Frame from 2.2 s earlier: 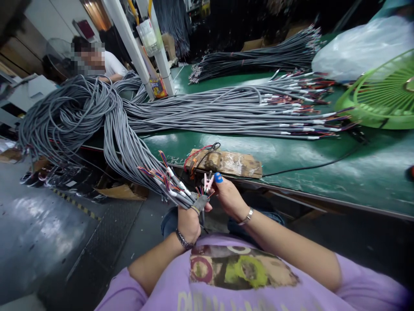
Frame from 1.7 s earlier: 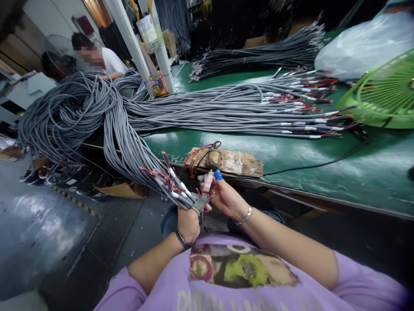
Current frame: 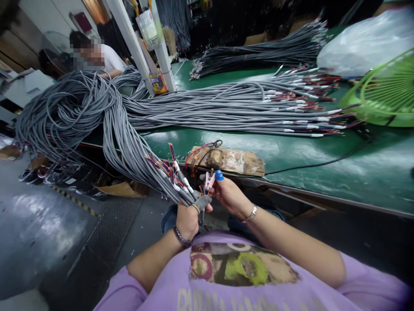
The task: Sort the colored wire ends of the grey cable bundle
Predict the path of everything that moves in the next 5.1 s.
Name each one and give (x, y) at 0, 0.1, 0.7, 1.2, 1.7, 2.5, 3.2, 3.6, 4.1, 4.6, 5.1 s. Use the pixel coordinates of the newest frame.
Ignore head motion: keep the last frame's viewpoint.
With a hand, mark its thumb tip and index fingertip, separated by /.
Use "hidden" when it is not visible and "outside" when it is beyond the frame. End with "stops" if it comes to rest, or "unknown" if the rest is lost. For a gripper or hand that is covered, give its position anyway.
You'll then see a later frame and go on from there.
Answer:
left hand: (207, 194)/(209, 205) (208, 193)/(210, 205) (210, 194)/(210, 207) (206, 198)/(208, 211) (208, 194)/(209, 207) (206, 194)/(209, 207) (207, 193)/(208, 196) (208, 195)/(207, 196) (204, 199)/(205, 208) (203, 196)/(203, 203) (208, 193)/(207, 203)
right hand: (216, 172)/(208, 185) (216, 170)/(206, 182) (217, 169)/(206, 179) (214, 172)/(205, 180) (216, 173)/(208, 183) (214, 172)/(204, 181) (215, 172)/(203, 182) (216, 172)/(204, 182) (218, 171)/(210, 183) (214, 171)/(206, 179) (212, 170)/(207, 176)

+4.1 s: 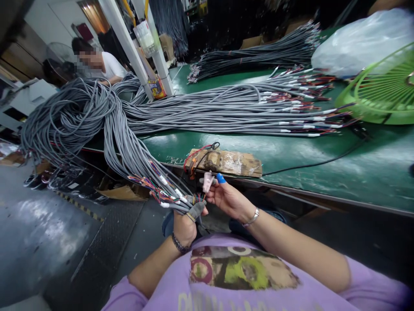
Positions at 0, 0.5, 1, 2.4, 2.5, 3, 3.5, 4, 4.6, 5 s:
left hand: (202, 201)/(203, 211) (201, 198)/(202, 205) (206, 195)/(205, 205) (201, 198)/(202, 210) (200, 197)/(201, 208) (205, 194)/(207, 206) (204, 195)/(206, 207) (203, 200)/(206, 211) (211, 207)/(206, 210) (200, 203)/(203, 210)
right hand: (216, 173)/(208, 185) (212, 173)/(204, 182) (210, 172)/(205, 178) (208, 202)/(209, 203) (210, 208)/(211, 207) (213, 174)/(206, 184) (213, 174)/(205, 183) (209, 208)/(211, 209) (206, 205)/(209, 210) (205, 200)/(209, 203)

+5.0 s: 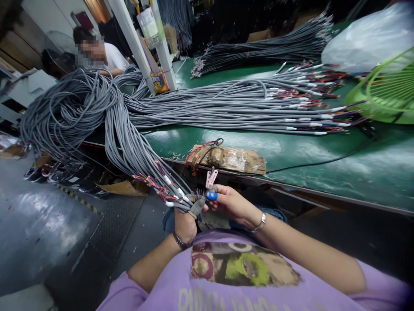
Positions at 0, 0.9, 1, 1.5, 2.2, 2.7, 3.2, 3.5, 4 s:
left hand: (202, 199)/(205, 205) (209, 197)/(210, 196) (210, 197)/(210, 196) (203, 203)/(202, 197) (210, 213)/(206, 200) (200, 206)/(200, 200) (210, 204)/(207, 204) (208, 203)/(208, 210) (214, 211)/(210, 209)
right hand: (207, 195)/(211, 199) (214, 167)/(207, 176) (214, 167)/(207, 177) (217, 176)/(214, 183) (197, 207)/(196, 205) (211, 204)/(213, 207) (204, 214)/(209, 217) (206, 205)/(210, 204) (204, 203)/(208, 208)

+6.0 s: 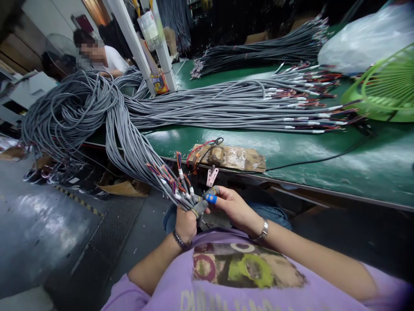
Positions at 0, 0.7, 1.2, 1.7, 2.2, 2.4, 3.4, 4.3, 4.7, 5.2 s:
left hand: (206, 199)/(208, 210) (211, 198)/(209, 210) (208, 196)/(210, 208) (207, 192)/(208, 202) (211, 190)/(211, 202) (211, 191)/(210, 203) (209, 190)/(212, 202) (221, 206)/(217, 203) (211, 198)/(212, 206) (213, 202)/(212, 210)
right hand: (206, 196)/(209, 201) (211, 195)/(211, 196) (210, 193)/(215, 198) (215, 165)/(207, 176) (214, 165)/(210, 177) (218, 165)/(209, 177) (215, 165)/(209, 177) (209, 200)/(213, 204) (216, 195)/(215, 194) (208, 196)/(213, 201)

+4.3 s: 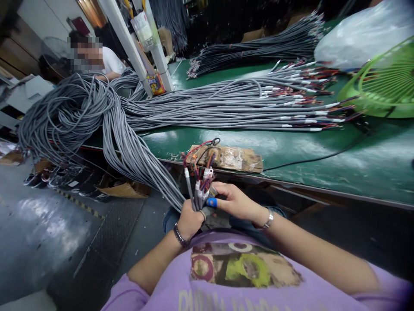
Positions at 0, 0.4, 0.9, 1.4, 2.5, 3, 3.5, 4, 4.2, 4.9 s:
left hand: (218, 207)/(215, 205) (208, 199)/(210, 208) (210, 204)/(210, 212) (201, 197)/(205, 209) (203, 199)/(205, 206) (209, 192)/(210, 200) stops
right hand: (206, 202)/(210, 206) (213, 197)/(212, 195) (204, 198)/(210, 203) (206, 196)/(212, 201) (216, 178)/(213, 190) (213, 169)/(207, 184) (215, 165)/(203, 180) (212, 170)/(204, 177) stops

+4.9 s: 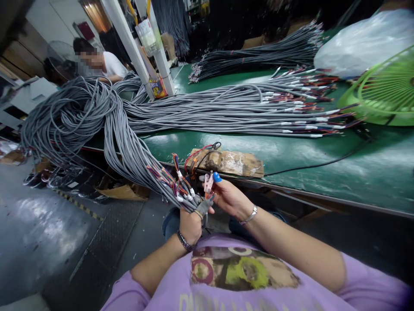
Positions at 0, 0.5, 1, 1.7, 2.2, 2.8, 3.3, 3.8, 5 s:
left hand: (207, 198)/(211, 207) (207, 197)/(212, 209) (205, 200)/(210, 212) (206, 197)/(211, 208) (213, 206)/(211, 209) (205, 201)/(207, 211) (208, 195)/(210, 206) (208, 196)/(210, 207) (205, 199)/(209, 209)
right hand: (212, 173)/(206, 183) (213, 173)/(203, 181) (211, 178)/(206, 186) (217, 176)/(206, 188) (203, 204)/(207, 207) (208, 198)/(212, 202) (214, 173)/(206, 183) (218, 169)/(204, 182) (217, 176)/(206, 189)

